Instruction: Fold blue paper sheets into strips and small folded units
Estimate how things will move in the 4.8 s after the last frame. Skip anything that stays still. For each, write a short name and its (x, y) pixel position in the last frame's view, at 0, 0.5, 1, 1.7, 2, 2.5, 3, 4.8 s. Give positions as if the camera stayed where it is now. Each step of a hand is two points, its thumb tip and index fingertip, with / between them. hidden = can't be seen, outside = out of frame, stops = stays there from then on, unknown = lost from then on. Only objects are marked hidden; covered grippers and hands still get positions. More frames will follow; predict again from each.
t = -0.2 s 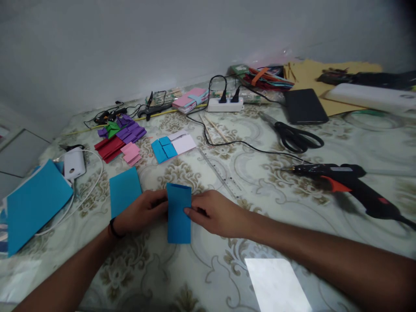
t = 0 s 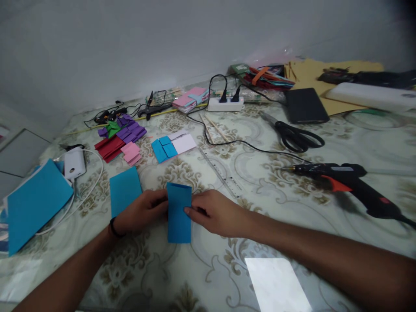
folded blue paper strip: (179, 213) (179, 212) (179, 213) (169, 209) (160, 199) (152, 174) stops
small blue paper sheet: (125, 190) (125, 190) (127, 194) (127, 196) (119, 190) (161, 195) (159, 195) (167, 199)
left hand: (174, 202)/(173, 211) (171, 200)/(173, 204) (133, 175)/(124, 170) (120, 185)/(116, 186) (101, 177)/(98, 178) (143, 190)/(146, 184) (150, 193)/(150, 188) unknown
right hand: (185, 211)/(200, 219) (184, 210)/(199, 218) (184, 209)/(201, 218) (180, 202)/(195, 215) (169, 193)/(184, 203) (188, 186)/(186, 167) (193, 197)/(181, 170) (189, 203)/(188, 209)

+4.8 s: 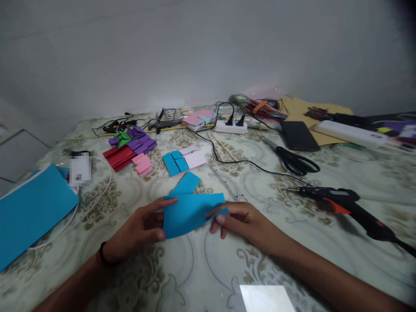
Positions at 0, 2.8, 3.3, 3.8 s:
small blue paper sheet: (193, 213) (193, 212) (193, 205) (193, 205)
right hand: (213, 219)/(208, 225) (284, 132)/(311, 119) (256, 178)/(247, 172) (211, 212)/(204, 191)

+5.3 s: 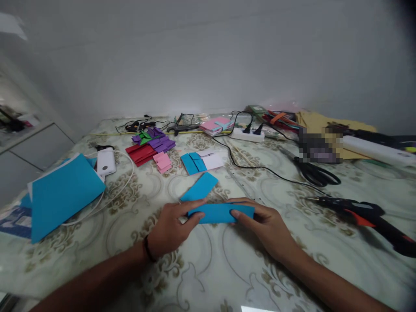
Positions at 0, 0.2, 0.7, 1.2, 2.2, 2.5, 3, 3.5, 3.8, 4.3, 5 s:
small blue paper sheet: (220, 212) (221, 213) (218, 218) (214, 221) (215, 208) (220, 207) (211, 207) (225, 213) (236, 219) (236, 239) (234, 246)
left hand: (202, 214)/(208, 202) (203, 213)/(208, 202) (202, 214)/(207, 204) (195, 211)/(198, 203) (197, 206)/(198, 195) (205, 203)/(202, 192) (204, 203)/(197, 189) (216, 214)/(217, 198) (221, 218)/(223, 207) (225, 234)/(220, 240) (226, 239)/(219, 246)
right hand: (230, 212)/(225, 208) (230, 212)/(226, 211) (232, 219)/(224, 215) (229, 223)/(221, 214) (236, 212)/(226, 187) (233, 205)/(225, 198) (235, 199)/(231, 190) (238, 203)/(237, 213) (235, 214)/(240, 221) (231, 222)/(236, 232) (229, 226)/(234, 235)

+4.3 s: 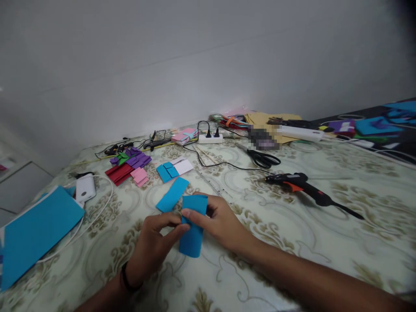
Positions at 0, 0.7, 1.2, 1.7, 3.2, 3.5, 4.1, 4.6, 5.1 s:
small blue paper sheet: (193, 225) (193, 232) (192, 234) (192, 234) (187, 228) (187, 228) (187, 230) (186, 227) (184, 225)
left hand: (187, 225)/(186, 232) (188, 229)/(185, 237) (186, 229)/(183, 236) (186, 230)/(185, 234) (183, 219)/(177, 227) (183, 219)/(176, 227) (183, 221)/(176, 230) (181, 218)/(176, 226) (181, 216)/(175, 225)
right hand: (182, 210)/(191, 219) (183, 214)/(193, 223) (182, 215)/(192, 224) (182, 216)/(191, 222) (188, 195)/(202, 214) (188, 196)/(202, 214) (190, 196)/(203, 214) (190, 194)/(203, 213) (185, 197)/(200, 219)

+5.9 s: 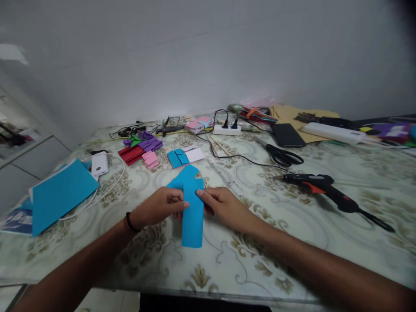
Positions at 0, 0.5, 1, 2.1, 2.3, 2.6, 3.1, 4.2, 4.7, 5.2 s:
small blue paper sheet: (193, 212) (192, 214) (193, 209) (192, 206) (192, 206) (192, 204) (191, 201) (188, 196) (187, 195) (185, 193)
left hand: (193, 206)/(180, 211) (191, 212)/(182, 221) (193, 210)/(180, 222) (190, 206)/(180, 218) (191, 208)/(180, 221) (190, 206)/(179, 220) (190, 207)/(180, 221) (191, 206)/(181, 220) stops
right hand: (194, 189)/(206, 211) (194, 200)/(207, 219) (195, 203)/(207, 219) (194, 204)/(206, 221) (194, 205)/(207, 220) (194, 207)/(206, 222) (194, 206)/(206, 221) (193, 208)/(208, 221) (193, 210)/(209, 221) (193, 212)/(207, 224)

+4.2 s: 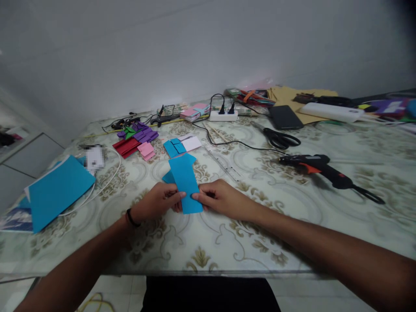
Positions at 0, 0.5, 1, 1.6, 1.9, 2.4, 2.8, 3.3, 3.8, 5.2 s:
small blue paper sheet: (186, 185) (185, 183) (183, 182) (182, 181) (183, 183) (186, 186) (185, 187) (187, 189) (187, 193) (189, 199)
left hand: (189, 194)/(179, 208) (188, 192)/(179, 207) (186, 191)/(179, 205) (186, 190)/(179, 205) (188, 191)/(180, 207) (189, 197)/(181, 212) (189, 200)/(182, 215) (190, 201)/(183, 217) stops

